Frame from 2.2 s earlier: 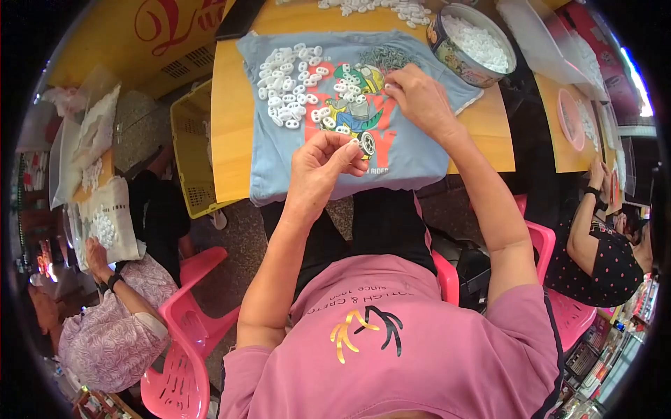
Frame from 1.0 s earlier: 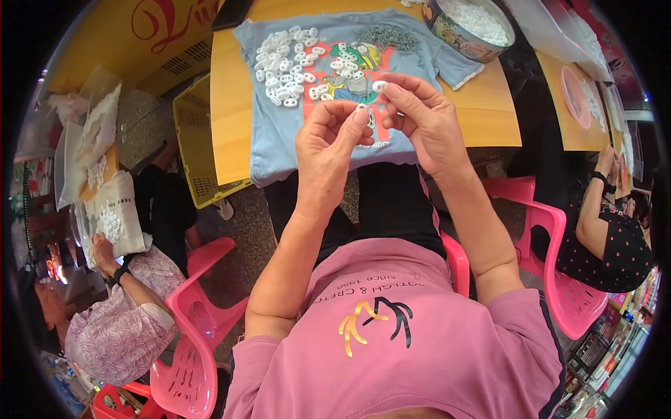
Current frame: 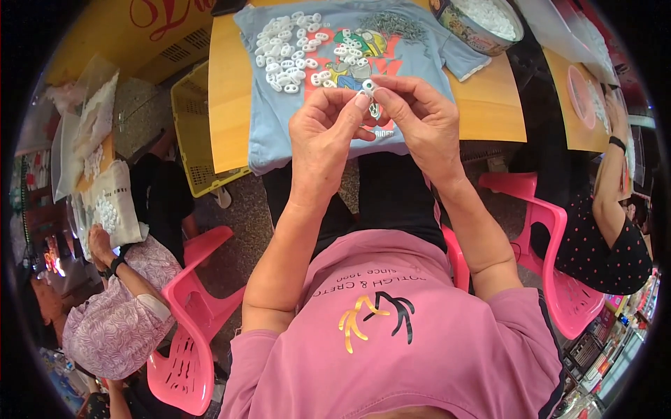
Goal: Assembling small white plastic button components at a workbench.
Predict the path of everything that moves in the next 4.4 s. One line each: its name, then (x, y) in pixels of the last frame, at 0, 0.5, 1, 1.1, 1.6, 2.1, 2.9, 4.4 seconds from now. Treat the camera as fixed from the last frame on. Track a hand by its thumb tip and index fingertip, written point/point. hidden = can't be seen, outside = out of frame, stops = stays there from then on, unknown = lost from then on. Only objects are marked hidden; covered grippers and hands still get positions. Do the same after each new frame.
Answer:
white oval two-hole button shell: (369, 86) (364, 93) (357, 105) (347, 115) (323, 126) hidden hidden hidden
small white plastic insert: hidden hidden hidden hidden hidden (361, 62) (367, 73) (380, 104)
left hand: (363, 95)/(361, 98) (360, 103)/(360, 105) (359, 110)/(367, 96) (353, 119)/(370, 104) (326, 130)/(345, 115) (170, 98)/(160, 96) (358, 89)/(356, 76) (378, 116)/(377, 106)
right hand: (381, 97)/(376, 79) (379, 105)/(371, 87) (375, 110)/(371, 74) (367, 117)/(365, 77) (344, 127)/(346, 81) (376, 66)/(374, 61) (380, 75)/(371, 67) (393, 106)/(385, 106)

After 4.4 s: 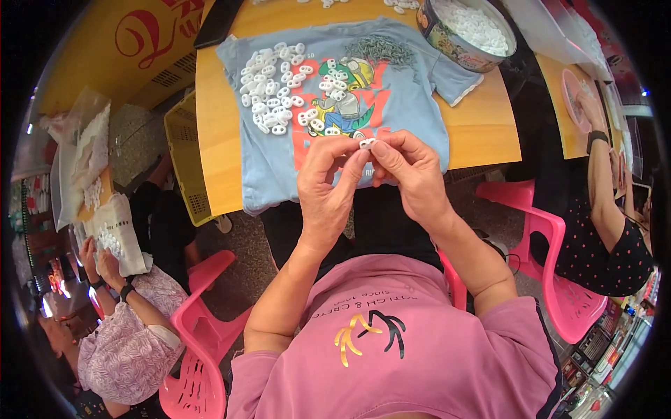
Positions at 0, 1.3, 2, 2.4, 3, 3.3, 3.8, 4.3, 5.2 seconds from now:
small white plastic insert: (367, 144) (353, 146) stops
left hand: (365, 156)/(364, 146) (352, 153)/(351, 147) stops
right hand: (380, 147)/(372, 145) (427, 78)/(429, 74) (424, 80)/(424, 74) (420, 80)/(420, 74) (418, 79)/(418, 74) (417, 84)/(419, 79) (411, 85)/(412, 78) stops

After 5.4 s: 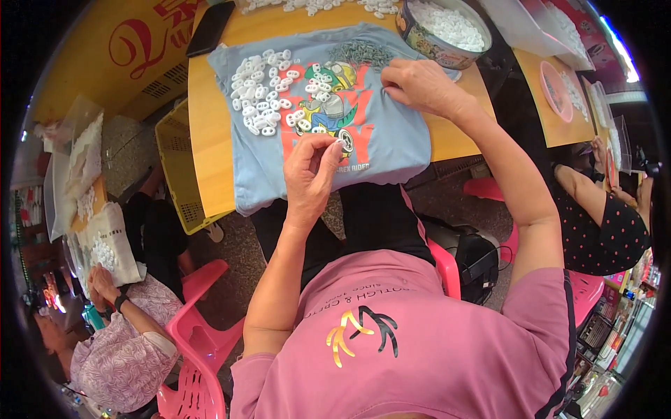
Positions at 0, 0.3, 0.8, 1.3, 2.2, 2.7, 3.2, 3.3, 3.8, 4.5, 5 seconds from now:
small white plastic insert: (341, 140) (339, 140) (340, 142) (341, 142) (340, 137) (347, 132) (345, 132) (343, 132) (341, 131) (361, 169) (334, 154)
small metal spring: hidden hidden hidden hidden (397, 58) (353, 120) (349, 125) (347, 125) hidden hidden hidden
left hand: (338, 147)/(338, 145) (338, 148)/(337, 145) (338, 148)/(337, 145) (340, 148)/(338, 145) (337, 142)/(338, 141) (345, 137)/(345, 136) (343, 137)/(342, 136) (341, 136)/(342, 136) (340, 136)/(337, 139) (357, 173)/(356, 176) (350, 164)/(351, 166)
right hand: (391, 86)/(392, 82) (404, 82)/(403, 75) (412, 82)/(412, 75) (402, 73)/(404, 69) (407, 69)/(402, 63) (365, 116)/(357, 117) (359, 120)/(351, 128) (357, 122)/(350, 129) (347, 128)/(346, 132) (366, 169)/(374, 167) (357, 163)/(363, 163)

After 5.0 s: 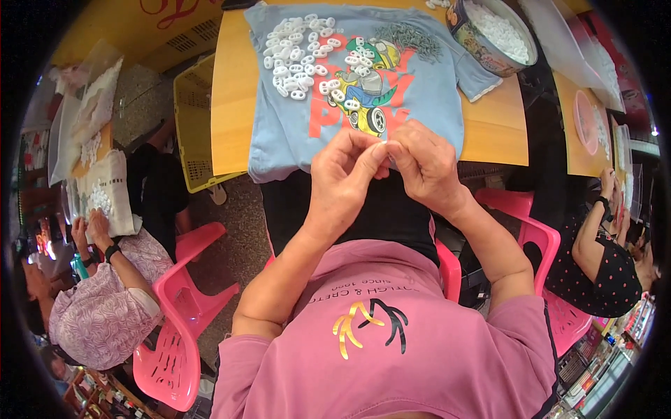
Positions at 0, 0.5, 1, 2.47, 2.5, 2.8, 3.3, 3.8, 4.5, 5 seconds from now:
small white plastic insert: (366, 130) (343, 113) (334, 115) (360, 99) (361, 100) (362, 103) (362, 101) (361, 101) hidden hidden
white oval two-hole button shell: hidden hidden (359, 67) (377, 93) (377, 94) (380, 92) (371, 95) (375, 92) (362, 101) (360, 112)
left hand: (382, 144)/(382, 147) (340, 116)/(341, 118) (331, 118)/(331, 120) (356, 102)/(357, 105) (357, 102)/(358, 105) (359, 106)/(359, 108) (360, 105)/(360, 107) (359, 105)/(359, 107) (357, 107)/(360, 111) (349, 113)/(365, 101)
right hand: (389, 144)/(395, 146) (371, 74)/(374, 68) (365, 64)/(370, 57) (390, 89)/(375, 83) (391, 90)/(376, 83) (394, 90)/(380, 83) (386, 96)/(377, 85) (388, 93)/(379, 82) (375, 110)/(368, 94) (375, 108)/(365, 81)

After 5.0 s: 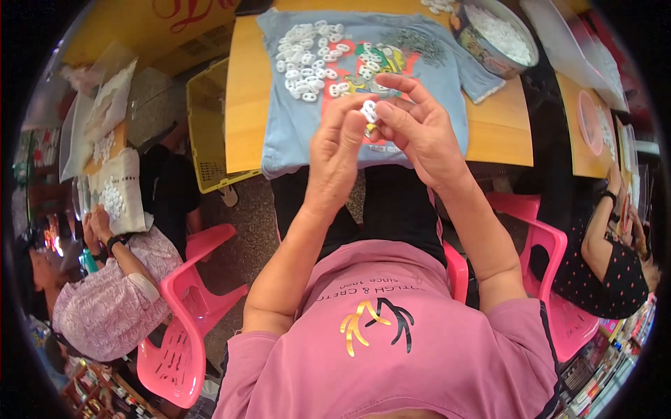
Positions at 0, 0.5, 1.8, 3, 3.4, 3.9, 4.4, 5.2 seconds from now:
white oval two-hole button shell: (370, 111) (342, 125) hidden hidden hidden hidden hidden hidden
small metal spring: hidden hidden hidden (420, 60) (431, 72) (435, 81) (436, 83) (419, 123)
left hand: (360, 112)/(375, 101) (341, 130)/(360, 120) (386, 126)/(392, 115) (383, 127)/(390, 117) (404, 95)/(408, 85) (431, 88)/(429, 83) (430, 85)/(425, 87) (415, 129)/(412, 127)
right hand: (385, 107)/(375, 82) (355, 129)/(359, 80) (412, 72)/(417, 70) (422, 63)/(425, 64) (437, 72)/(429, 76) (441, 82)/(436, 76) (444, 86)/(444, 68) (426, 128)/(420, 122)

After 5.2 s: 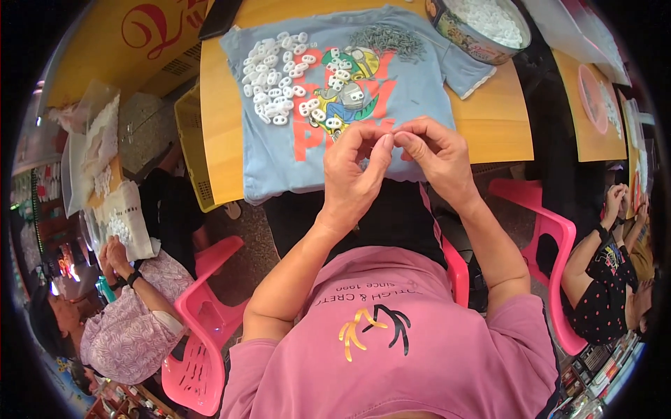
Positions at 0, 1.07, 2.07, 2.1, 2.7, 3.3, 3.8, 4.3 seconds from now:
small metal spring: (393, 133) (402, 113) (380, 93) (381, 93) (413, 79) (411, 88) (410, 92) (407, 97)
small white plastic insert: hidden hidden (365, 110) (364, 110) (381, 112) (403, 104) (378, 103) hidden
left hand: (389, 141)/(387, 139) (356, 98)/(356, 85) (359, 115)/(361, 111) (359, 115)/(362, 111) (380, 115)/(379, 110) (401, 110)/(398, 97) (377, 111)/(374, 105) (398, 106)/(397, 95)
right hand: (401, 138)/(395, 131) (406, 119)/(403, 115) (390, 102)/(385, 93) (393, 102)/(385, 94) (423, 87)/(412, 78) (422, 94)/(413, 81) (419, 97)/(412, 87) (419, 99)/(410, 93)

